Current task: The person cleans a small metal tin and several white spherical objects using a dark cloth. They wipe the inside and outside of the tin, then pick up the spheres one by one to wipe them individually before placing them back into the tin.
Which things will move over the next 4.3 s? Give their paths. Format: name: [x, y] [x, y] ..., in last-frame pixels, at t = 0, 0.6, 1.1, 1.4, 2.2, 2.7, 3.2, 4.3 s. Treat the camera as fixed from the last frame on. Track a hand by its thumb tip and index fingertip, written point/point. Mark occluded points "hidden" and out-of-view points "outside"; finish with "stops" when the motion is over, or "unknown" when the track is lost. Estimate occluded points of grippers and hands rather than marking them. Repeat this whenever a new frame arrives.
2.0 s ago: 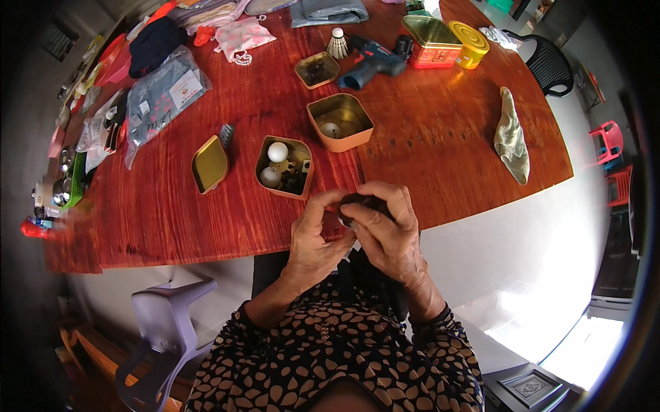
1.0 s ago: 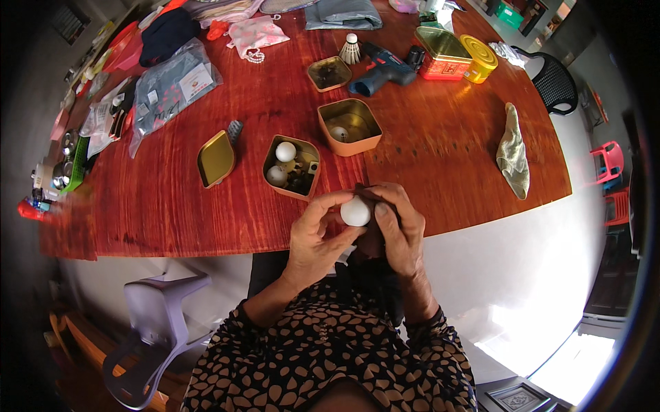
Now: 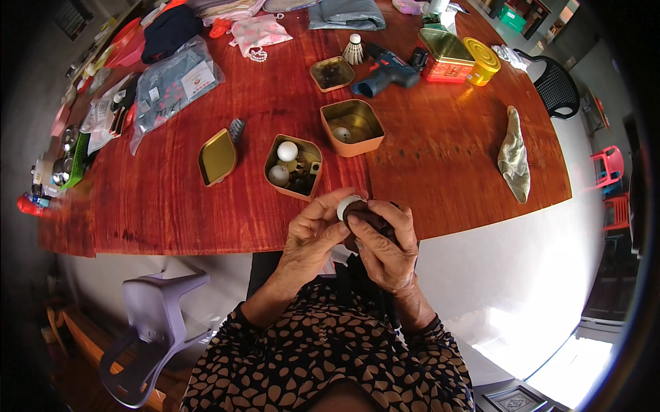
dark brown cloth: [365, 222] [369, 228] [375, 228] [363, 228] [362, 230] [358, 222] [341, 233] [362, 214]
white ping-pong ball: [351, 208] [350, 204] [355, 220] [351, 218] [340, 202] [337, 211] [333, 195] [346, 208]
left hand: [348, 225]/[351, 188] [334, 211]/[345, 179] [359, 243]/[343, 187] [359, 247]/[340, 193] [324, 206]/[336, 179] [335, 227]/[341, 191] [314, 198]/[334, 182] [330, 210]/[348, 188]
right hand: [362, 231]/[353, 215] [371, 232]/[373, 209] [379, 218]/[371, 201] [362, 243]/[349, 230] [362, 241]/[356, 227] [360, 223]/[356, 203] [344, 236]/[353, 209] [362, 219]/[364, 196]

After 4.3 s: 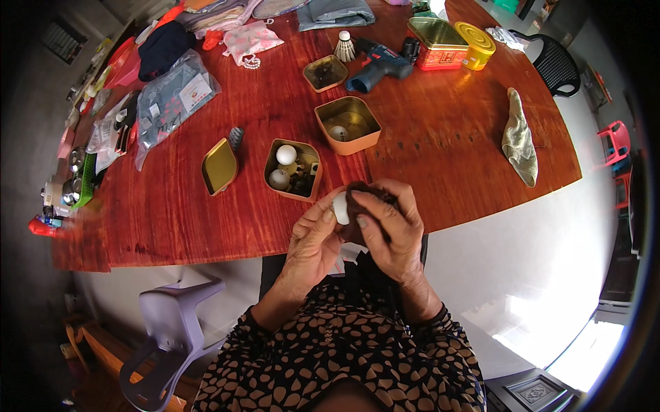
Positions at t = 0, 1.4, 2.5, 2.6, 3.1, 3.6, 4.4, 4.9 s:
dark brown cloth: [359, 212] [360, 216] [383, 194] [382, 194] [375, 196] [378, 196] [377, 197] [336, 202]
white ping-pong ball: [343, 207] [346, 221] [342, 142] [346, 131] [354, 128] stops
white ping-pong ball: [287, 154] [287, 154] [287, 154] [287, 154] [286, 154] [285, 154] [274, 146] [326, 188]
left hand: [326, 210]/[344, 187] [353, 238]/[335, 191] [349, 154]/[339, 124] [353, 141]/[344, 113] [326, 124]/[319, 111] [289, 166]/[282, 145] [282, 156]/[267, 141] [320, 200]/[324, 180]
right hand: [359, 217]/[358, 194] [355, 228]/[350, 216] [383, 196]/[386, 179] [380, 196]/[384, 181] [374, 202]/[377, 186] [375, 203]/[377, 186] [377, 198]/[379, 184] [329, 221]/[327, 200]

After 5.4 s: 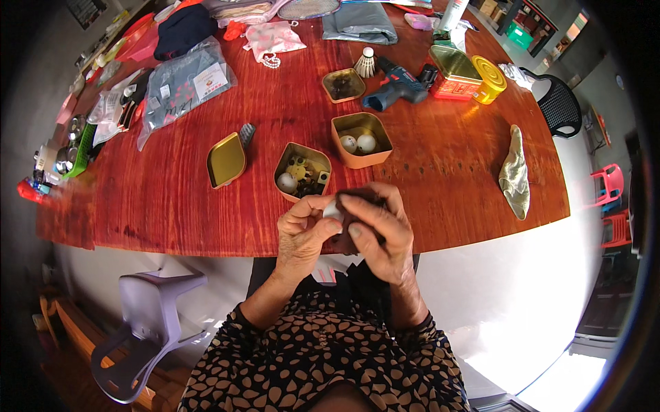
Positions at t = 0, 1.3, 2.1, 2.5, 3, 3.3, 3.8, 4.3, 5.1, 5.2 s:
dark brown cloth: [352, 215] [397, 219] [378, 230] [372, 215] [372, 235] [371, 231] [364, 227] [369, 234] [360, 229] [360, 231]
white ping-pong ball: [335, 212] [343, 209] [364, 232] [350, 216] [355, 221] [350, 226] [346, 223] [350, 217] [348, 223] [347, 223]
left hand: [338, 222]/[338, 202] [324, 204]/[347, 201] [355, 229]/[362, 206] [347, 222]/[351, 194] [358, 241]/[346, 203] [361, 246]/[349, 209] [356, 238]/[347, 206] [356, 238]/[348, 197] [360, 245]/[331, 198] [359, 245]/[332, 200]
right hand: [352, 225]/[348, 201] [400, 212]/[405, 193] [381, 220]/[369, 205] [365, 231]/[368, 203] [361, 250]/[361, 232] [368, 231]/[368, 211] [364, 224]/[362, 206] [370, 214]/[367, 196] [358, 236]/[349, 222] [355, 238]/[346, 225]

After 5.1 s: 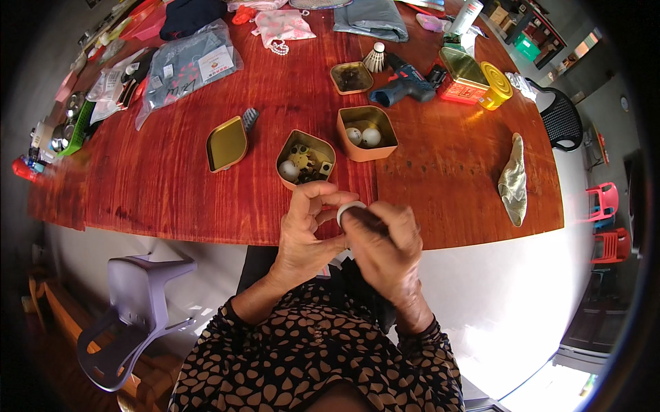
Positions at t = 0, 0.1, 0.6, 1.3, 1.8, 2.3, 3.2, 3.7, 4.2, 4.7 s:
dark brown cloth: [363, 221] [363, 223] [372, 215] [367, 206] [372, 218] [366, 204] [361, 213] [358, 211] [359, 219] [360, 200]
white ping-pong ball: [352, 214] [351, 214] [353, 202] [348, 199] [355, 204] [352, 199] [348, 197] [341, 198] stops
left hand: [361, 238]/[335, 188] [360, 238]/[336, 190] [343, 215]/[353, 183] [337, 201]/[351, 185] [332, 198]/[356, 190] [336, 195]/[354, 183] [327, 191]/[347, 187] [318, 190]/[343, 191] [322, 188]/[346, 190] [330, 194]/[338, 194]
right hand: [360, 228]/[353, 214] [357, 230]/[349, 216] [356, 227]/[361, 205] [359, 217]/[363, 196] [376, 195]/[370, 180] [362, 210]/[362, 193] [369, 192]/[364, 176] [352, 220]/[360, 196] [347, 222]/[347, 205] [351, 214]/[352, 192]

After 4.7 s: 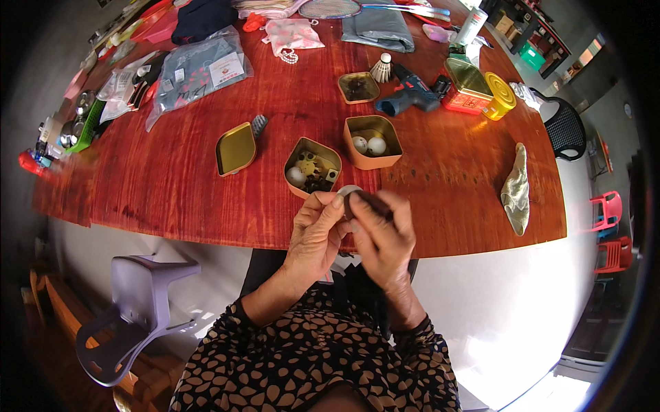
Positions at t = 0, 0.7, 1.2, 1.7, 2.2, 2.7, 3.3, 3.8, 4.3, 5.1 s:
dark brown cloth: [365, 206] [375, 213] [364, 211] [383, 218] [354, 233] [370, 212] [375, 217] [380, 218] [387, 218] [381, 220]
white ping-pong ball: [349, 199] [352, 209] [353, 203] [354, 199] [357, 200] [354, 198] [359, 208] [360, 211] [362, 221] [365, 212]
left hand: [335, 200]/[344, 200] [355, 223]/[350, 202] [338, 202]/[347, 184] [330, 193]/[349, 184] [334, 194]/[353, 192] [335, 194]/[351, 184] [343, 206]/[358, 184] [351, 218]/[362, 189] [365, 241]/[364, 205] [359, 226]/[363, 193]
right hand: [356, 219]/[357, 198] [367, 224]/[365, 204] [368, 214]/[374, 191] [382, 217]/[389, 194] [351, 245]/[345, 226] [365, 222]/[373, 195] [373, 219]/[377, 203] [371, 229]/[372, 213] [376, 230]/[375, 215] [379, 223]/[385, 208]

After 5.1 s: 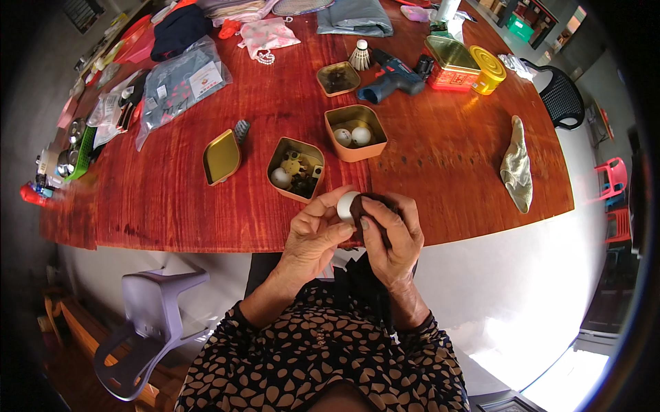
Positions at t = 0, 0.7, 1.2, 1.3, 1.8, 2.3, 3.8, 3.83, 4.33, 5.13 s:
dark brown cloth: [366, 214] [373, 223] [356, 222] [357, 232] [353, 217] [357, 219] [378, 199] stops
white ping-pong ball: [350, 207] [340, 197] [342, 201] [342, 203] [345, 199] [340, 207] [343, 130] [344, 130] [351, 126] [351, 126]
left hand: [344, 222]/[347, 187] [318, 195]/[337, 175] [330, 207]/[340, 184] [329, 204]/[340, 184] [325, 199]/[345, 185] [332, 212]/[346, 186] [348, 139]/[337, 118] [348, 138]/[337, 117] [335, 129]/[329, 114] [288, 186]/[276, 175]
right hand: [365, 217]/[368, 201] [367, 231]/[366, 215] [350, 234]/[342, 220] [350, 243]/[337, 230] [349, 230]/[341, 213] [349, 231]/[344, 217] [373, 206]/[373, 194] stops

